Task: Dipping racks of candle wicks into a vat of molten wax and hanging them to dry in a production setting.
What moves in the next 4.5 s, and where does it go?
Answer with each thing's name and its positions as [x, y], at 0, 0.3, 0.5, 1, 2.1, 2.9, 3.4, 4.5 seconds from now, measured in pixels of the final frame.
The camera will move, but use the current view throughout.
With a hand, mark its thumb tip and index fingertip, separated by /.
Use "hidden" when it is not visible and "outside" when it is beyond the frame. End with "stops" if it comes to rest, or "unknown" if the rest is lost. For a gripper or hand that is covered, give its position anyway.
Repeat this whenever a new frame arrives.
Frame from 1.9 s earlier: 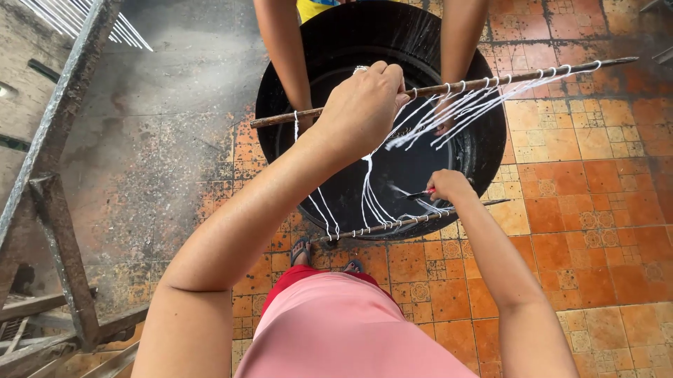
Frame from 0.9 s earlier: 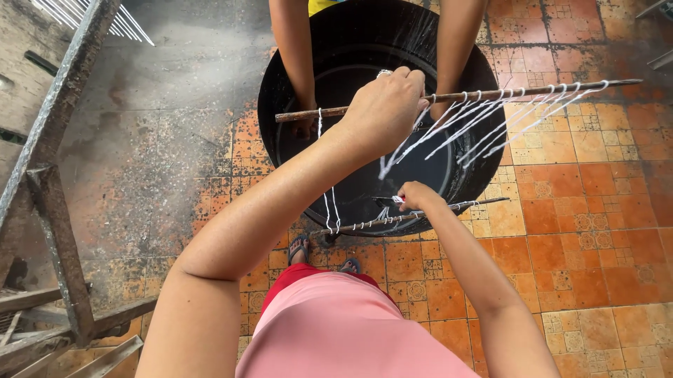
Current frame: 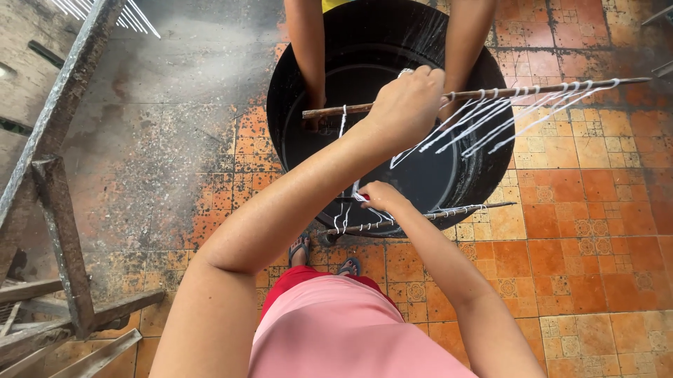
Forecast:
wooden rod with white wicks: [475, 96] [476, 102] [445, 119] [402, 147] [407, 133] [406, 130] [410, 127] [409, 124]
red-handled putty knife: [360, 197] [373, 206] [381, 199] [402, 190] [397, 193] [398, 188] stops
left hand: [440, 96]/[429, 95] [446, 103]/[433, 100] [420, 121]/[411, 118] [380, 160]/[374, 157] [372, 180]/[369, 179] [374, 175]/[371, 173] stops
right hand: [362, 208]/[360, 199] [375, 222]/[377, 205] [384, 219]/[385, 200] [407, 212]/[404, 197] [408, 177]/[410, 171] [431, 183]/[437, 182] [450, 200]/[442, 160] [427, 192]/[442, 190]

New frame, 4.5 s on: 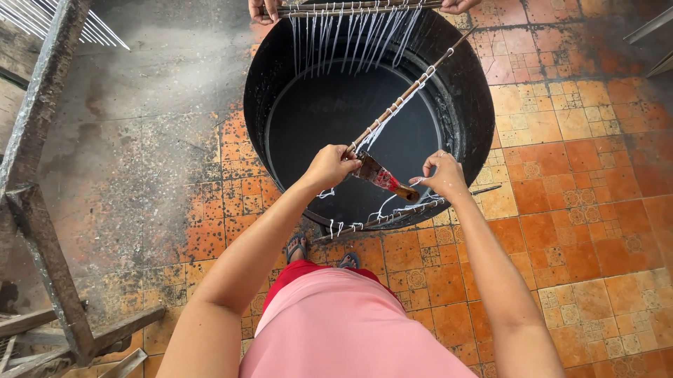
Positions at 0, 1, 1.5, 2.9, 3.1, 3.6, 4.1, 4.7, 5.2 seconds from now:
wooden rod with white wicks: [387, 116] [380, 112] [388, 117] [413, 109] [417, 109] [411, 96] [401, 86] [365, 107] [372, 110]
red-handled putty knife: [385, 178] [381, 174] [395, 155] [392, 149] [394, 146] [411, 143] [387, 170] [417, 160] [454, 139]
left hand: [359, 166]/[356, 165] [356, 161]/[353, 160] [372, 170]/[370, 160] [389, 154]/[382, 156] [391, 156]/[384, 156] [379, 153]/[379, 152] [373, 135]/[372, 134] [336, 147]/[338, 145] [354, 128]/[347, 123]
right hand: [413, 182]/[427, 178] [398, 163]/[400, 148] [386, 171]/[396, 173] [390, 155]/[403, 151] [396, 150]/[410, 142] [418, 140]/[413, 153] [385, 197]/[395, 177] [413, 184]/[419, 156] [431, 143]/[429, 152]

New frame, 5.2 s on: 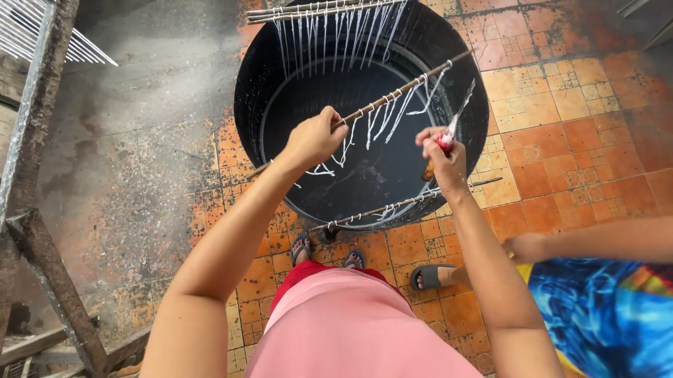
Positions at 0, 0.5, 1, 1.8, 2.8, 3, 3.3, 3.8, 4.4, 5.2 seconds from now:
wooden rod with white wicks: [363, 111] [355, 116] [353, 125] [365, 123] [375, 124] [378, 124] [373, 125] [372, 126] [371, 121] [359, 121]
red-handled putty knife: [448, 134] [387, 110] [370, 119] [381, 117] [393, 117] [396, 115] [394, 116] [392, 115] [415, 91] [418, 109]
left hand: [346, 131]/[339, 126] [336, 120]/[331, 117] [383, 165]/[388, 164] [299, 128]/[309, 121] [343, 130]/[342, 118] [324, 120]/[324, 108] [297, 136]/[295, 127] [284, 134]/[283, 122] [274, 137]/[270, 133] [264, 135]/[261, 134]
right hand: [425, 140]/[423, 149] [386, 133]/[389, 129] [377, 144]/[386, 141] [385, 139]/[397, 138] [397, 137]/[408, 137] [401, 136]/[411, 136] [398, 137]/[408, 135] [398, 138]/[409, 136] [404, 125]/[405, 117] [418, 126]/[422, 119]

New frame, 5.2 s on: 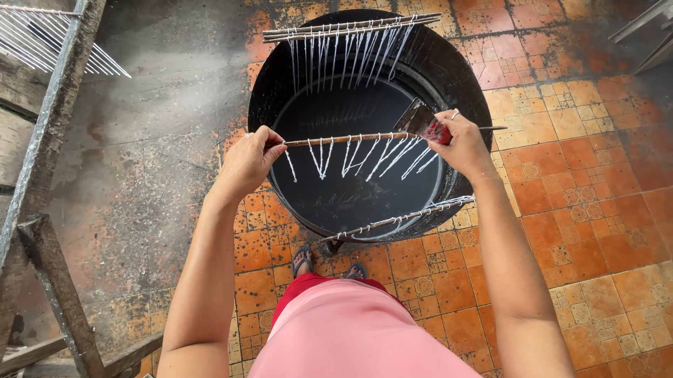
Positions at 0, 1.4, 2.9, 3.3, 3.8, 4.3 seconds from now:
wooden rod with white wicks: [373, 136] [371, 132] [385, 132] [386, 133] [391, 131] [411, 109]
red-handled putty knife: [429, 126] [482, 118] [469, 126] [468, 125] [464, 118] [473, 129]
left hand: [283, 147]/[280, 146] [275, 144]/[272, 144] [319, 136]/[319, 121] [293, 138]/[302, 127] [369, 138]/[372, 129] [386, 119]/[384, 113]
right hand: [428, 142]/[432, 135] [468, 127]/[467, 122] [465, 146]/[475, 135] [466, 142]/[477, 133] [466, 137]/[478, 124] [447, 152]/[471, 142]

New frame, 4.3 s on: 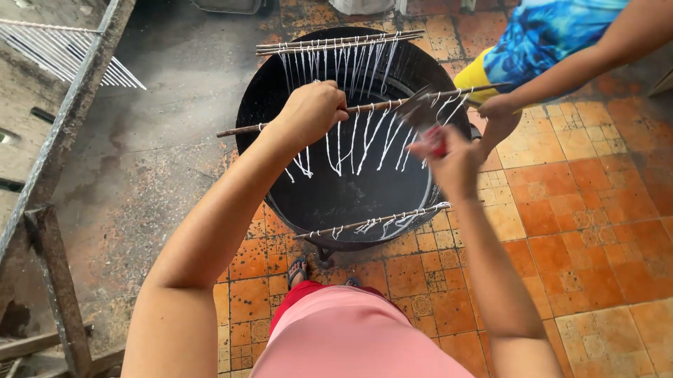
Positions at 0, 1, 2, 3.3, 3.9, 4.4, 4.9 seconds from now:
wooden rod with white wicks: [366, 108] [341, 58] [336, 50] [353, 67] [343, 92] [347, 142] [347, 127]
red-handled putty knife: [428, 128] [349, 165] [404, 151] [404, 161] [488, 237] [460, 288] [441, 324]
left hand: [342, 117]/[341, 112] [330, 66]/[317, 72] [320, 57]/[311, 62] [331, 75]/[322, 79] [332, 96]/[329, 93] [340, 145]/[338, 140] [338, 127]/[338, 128]
right hand: [404, 150]/[428, 141] [353, 174]/[359, 167] [403, 158]/[413, 164] [400, 168]/[411, 176] [469, 242]/[459, 263] unknown

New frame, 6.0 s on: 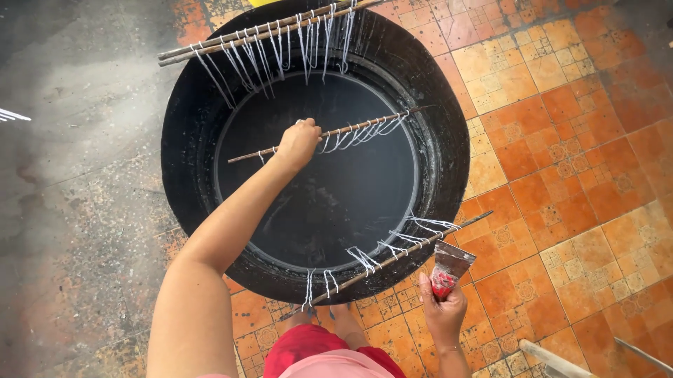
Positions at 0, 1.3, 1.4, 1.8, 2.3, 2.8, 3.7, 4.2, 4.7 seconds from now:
wooden rod with white wicks: [326, 134] [326, 148] [328, 149] [327, 144] [320, 135] [327, 133] [328, 133] [336, 146] [327, 146]
red-handled putty knife: [446, 276] [459, 292] [462, 292] [462, 294] [459, 292] [459, 291] [459, 287] [454, 280] [451, 276]
left hand: [319, 138]/[315, 139] [309, 152]/[315, 154] [308, 154]/[315, 156] [307, 151]/[314, 151] [301, 140]/[307, 142] [317, 134]/[317, 137] [316, 137]/[317, 138] [324, 149]/[323, 150] [307, 151]/[313, 150]
right hand: [423, 279]/[425, 290] [437, 296]/[438, 305] [439, 297]/[441, 304] [439, 297]/[442, 303] [438, 295]/[441, 303] [439, 295]/[441, 301] [437, 291]/[441, 301] [434, 283]/[438, 289] [431, 281]/[434, 289]

